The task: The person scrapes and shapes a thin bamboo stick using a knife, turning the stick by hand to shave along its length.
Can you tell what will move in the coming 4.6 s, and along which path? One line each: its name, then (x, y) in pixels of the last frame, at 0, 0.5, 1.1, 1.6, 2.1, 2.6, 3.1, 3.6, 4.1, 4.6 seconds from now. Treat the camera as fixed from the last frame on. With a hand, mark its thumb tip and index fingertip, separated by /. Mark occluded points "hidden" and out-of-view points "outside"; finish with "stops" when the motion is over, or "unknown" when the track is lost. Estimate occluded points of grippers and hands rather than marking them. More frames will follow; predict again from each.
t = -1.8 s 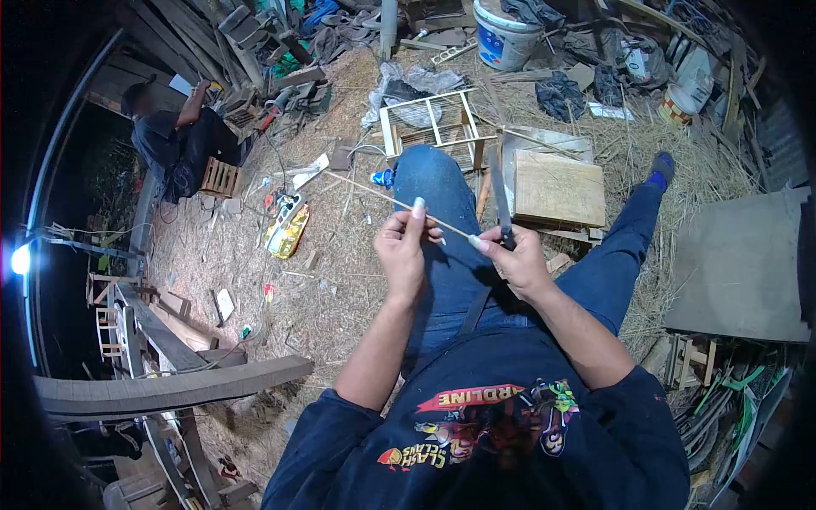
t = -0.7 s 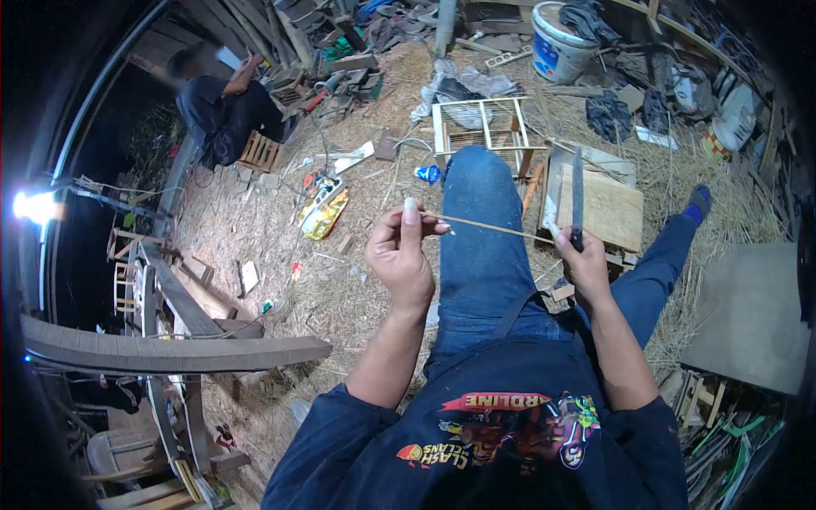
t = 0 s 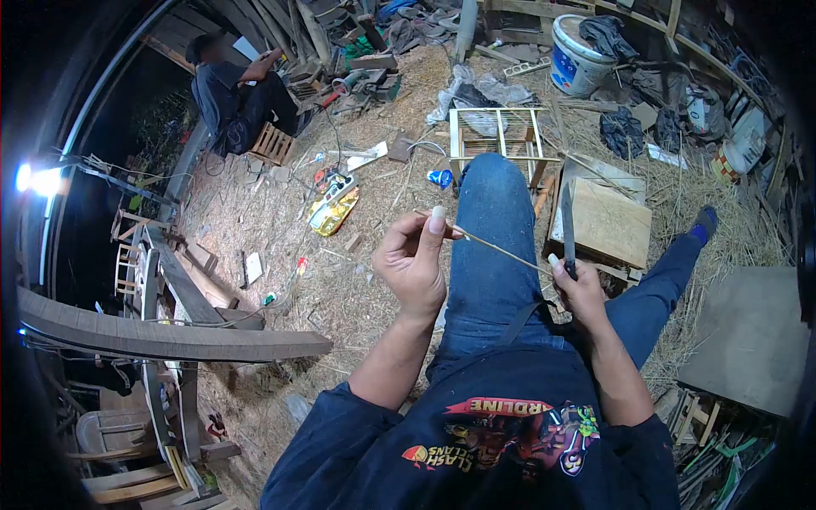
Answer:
thin bamboo stick: (485, 244) (487, 248) (481, 259) (497, 251) (510, 247) (508, 252) (512, 267) (528, 276) (532, 277) (540, 277)
black-handled knife: (569, 240) (555, 247) (542, 270) (538, 274) (540, 274) (532, 281) (548, 251) (549, 263) (557, 257) hidden
left hand: (433, 217)/(434, 218) (437, 216)/(436, 213) (444, 209)/(440, 206) (478, 215)/(476, 208) (509, 241)/(508, 234) (508, 235)/(513, 233) (513, 247)/(524, 256) (529, 268)/(529, 289) (537, 262)/(542, 278) (542, 265)/(551, 272)
right hand: (553, 264)/(554, 281) (545, 267)/(544, 287) (521, 304)/(520, 303) (516, 312)/(519, 310) (518, 309)/(524, 310) (515, 314)/(520, 314) (561, 267)/(572, 257) (564, 276)/(583, 273) (574, 269)/(589, 265) (584, 262)/(589, 253)

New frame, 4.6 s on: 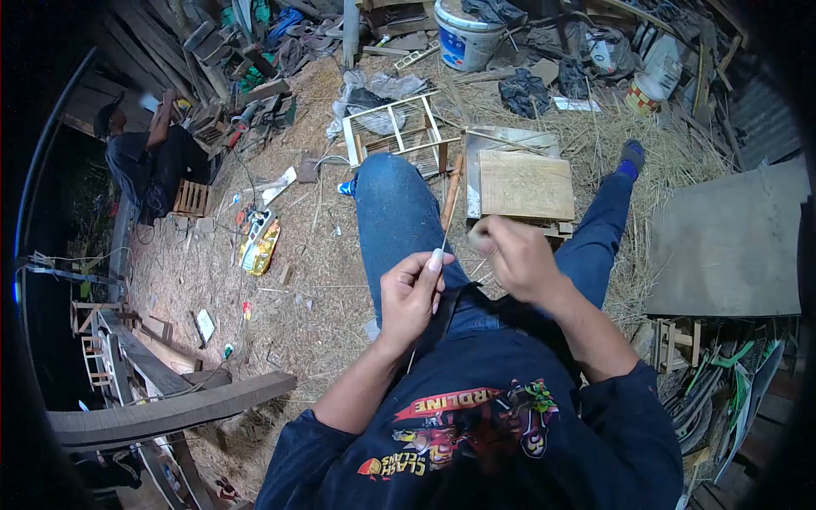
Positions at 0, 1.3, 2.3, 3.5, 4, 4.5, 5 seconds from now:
thin bamboo stick: (437, 268) (412, 289) (403, 221) (410, 201) (412, 196) stops
black-handled knife: hidden (430, 258) (416, 203) (423, 188) (417, 203) (424, 192) (419, 198)
left hand: (435, 256)/(449, 259) (415, 272)/(426, 278) (405, 235)/(410, 245) (395, 233)/(405, 249) (399, 217)/(407, 227) stops
right hand: (477, 240)/(481, 230) (440, 263)/(459, 259) (424, 212)/(446, 210) (435, 195)/(454, 195) (429, 205)/(451, 201) (432, 194)/(453, 194) (432, 197)/(454, 199)

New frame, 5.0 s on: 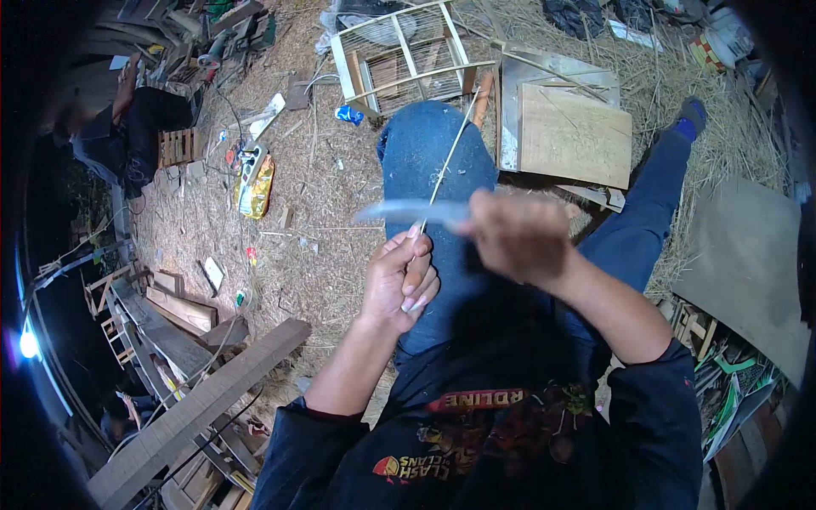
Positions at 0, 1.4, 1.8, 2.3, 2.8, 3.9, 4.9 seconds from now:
thin bamboo stick: (433, 195) (437, 199) (435, 196) (429, 196) (431, 202) (430, 209) (418, 214)
black-handled knife: (442, 212) (463, 184) (455, 164) (457, 172) (440, 198) (455, 176) (463, 131)
left hand: (411, 226)/(419, 251) (416, 227)/(431, 252) (409, 230)/(418, 251) (409, 236)/(412, 249) (411, 243)/(414, 261) (406, 241)/(416, 265) (393, 262)/(401, 281)
right hand: (463, 214)/(497, 215) (473, 196)/(507, 190) (465, 191)/(499, 188) (468, 183)/(503, 189) (458, 209)/(490, 203) (464, 194)/(496, 189) (489, 144)/(513, 153)

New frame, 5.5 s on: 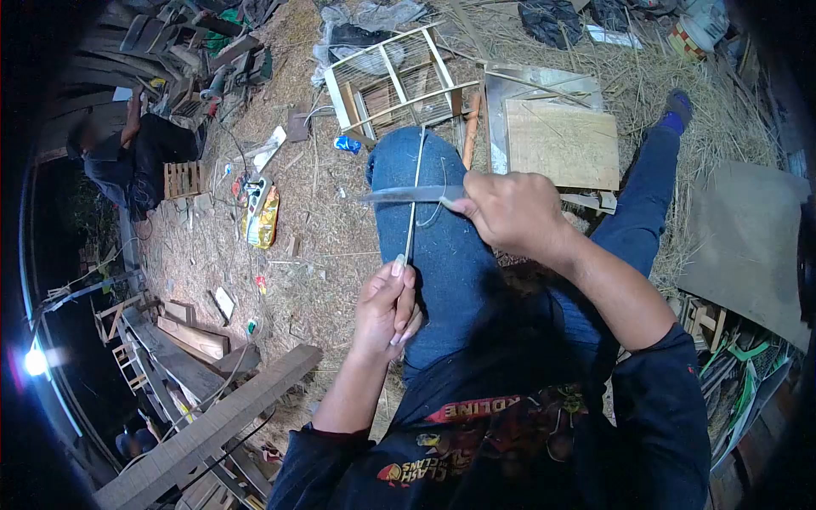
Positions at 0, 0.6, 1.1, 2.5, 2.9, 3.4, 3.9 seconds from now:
thin bamboo stick: (411, 232) (410, 230) (405, 232) (405, 243) (407, 242) (409, 240) (447, 249)
black-handled knife: (441, 194) (437, 164) (437, 158) (439, 155) (432, 170) (462, 131) (497, 110)
left hand: (397, 264)/(410, 283) (398, 271)/(398, 283) (389, 278)/(392, 290) (394, 284)/(400, 302) (393, 283)/(401, 303) (395, 280)/(407, 299) (428, 292)/(437, 306)
right hand: (455, 206)/(485, 202) (455, 171)/(490, 176) (456, 165)/(489, 166) (457, 161)/(489, 168) (454, 174)/(487, 177) (485, 156)/(507, 171) (474, 156)/(472, 169)

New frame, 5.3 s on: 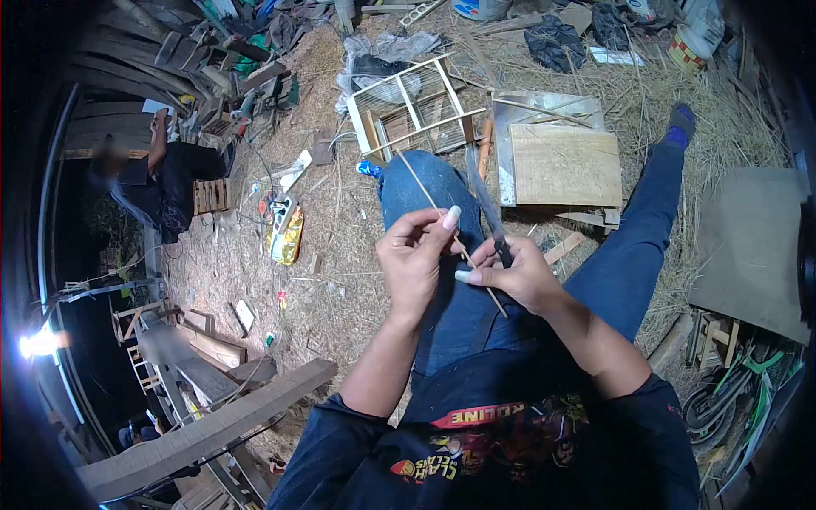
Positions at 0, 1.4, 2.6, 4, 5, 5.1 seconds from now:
thin bamboo stick: (453, 233) (460, 218) (408, 202) (420, 144) (442, 150) (446, 154)
black-handled knife: (492, 223) (541, 126) (476, 218) (490, 195) (505, 194) (506, 192)
left hand: (450, 215)/(448, 214) (406, 255)/(403, 256) (407, 229)/(422, 233) (456, 206)/(461, 225) (461, 191)/(465, 208) (463, 190)/(467, 207)
right hand: (469, 272)/(474, 268) (526, 153)/(529, 172) (450, 228)/(466, 233) (477, 236)/(469, 249) (480, 232)/(478, 236) (481, 230)/(475, 234)

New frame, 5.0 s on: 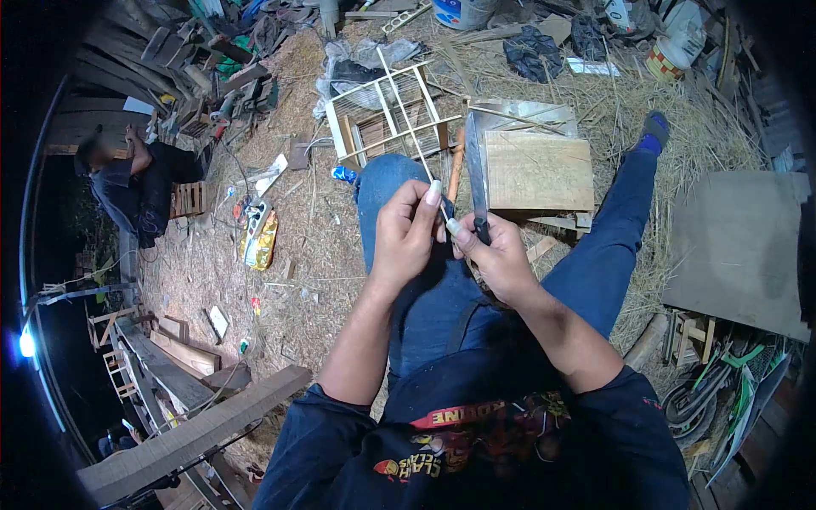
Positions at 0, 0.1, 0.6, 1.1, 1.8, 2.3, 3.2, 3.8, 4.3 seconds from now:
thin bamboo stick: (420, 152) (423, 155) (427, 163) (444, 173) (458, 172) (441, 161) (473, 175) (489, 200) (483, 214)
black-handled knife: (479, 194) (480, 192) (482, 190) (480, 193) (482, 196) (491, 187) (515, 176) (635, 139) (680, 148)
left hand: (436, 190)/(440, 207) (439, 189)/(442, 206) (441, 188)/(444, 210) (450, 194)/(456, 218) (462, 198)/(466, 220) (462, 200)/(466, 214) (476, 210)/(475, 231) (471, 235)/(467, 253) (452, 263)/(456, 265)
right hand: (455, 231)/(452, 235) (455, 228)/(449, 232) (463, 225)/(450, 234) (459, 229)/(455, 234) (465, 227)/(461, 238) (476, 221)/(476, 233) (500, 206)/(494, 211) (617, 138)/(610, 143) (653, 145)/(659, 144)

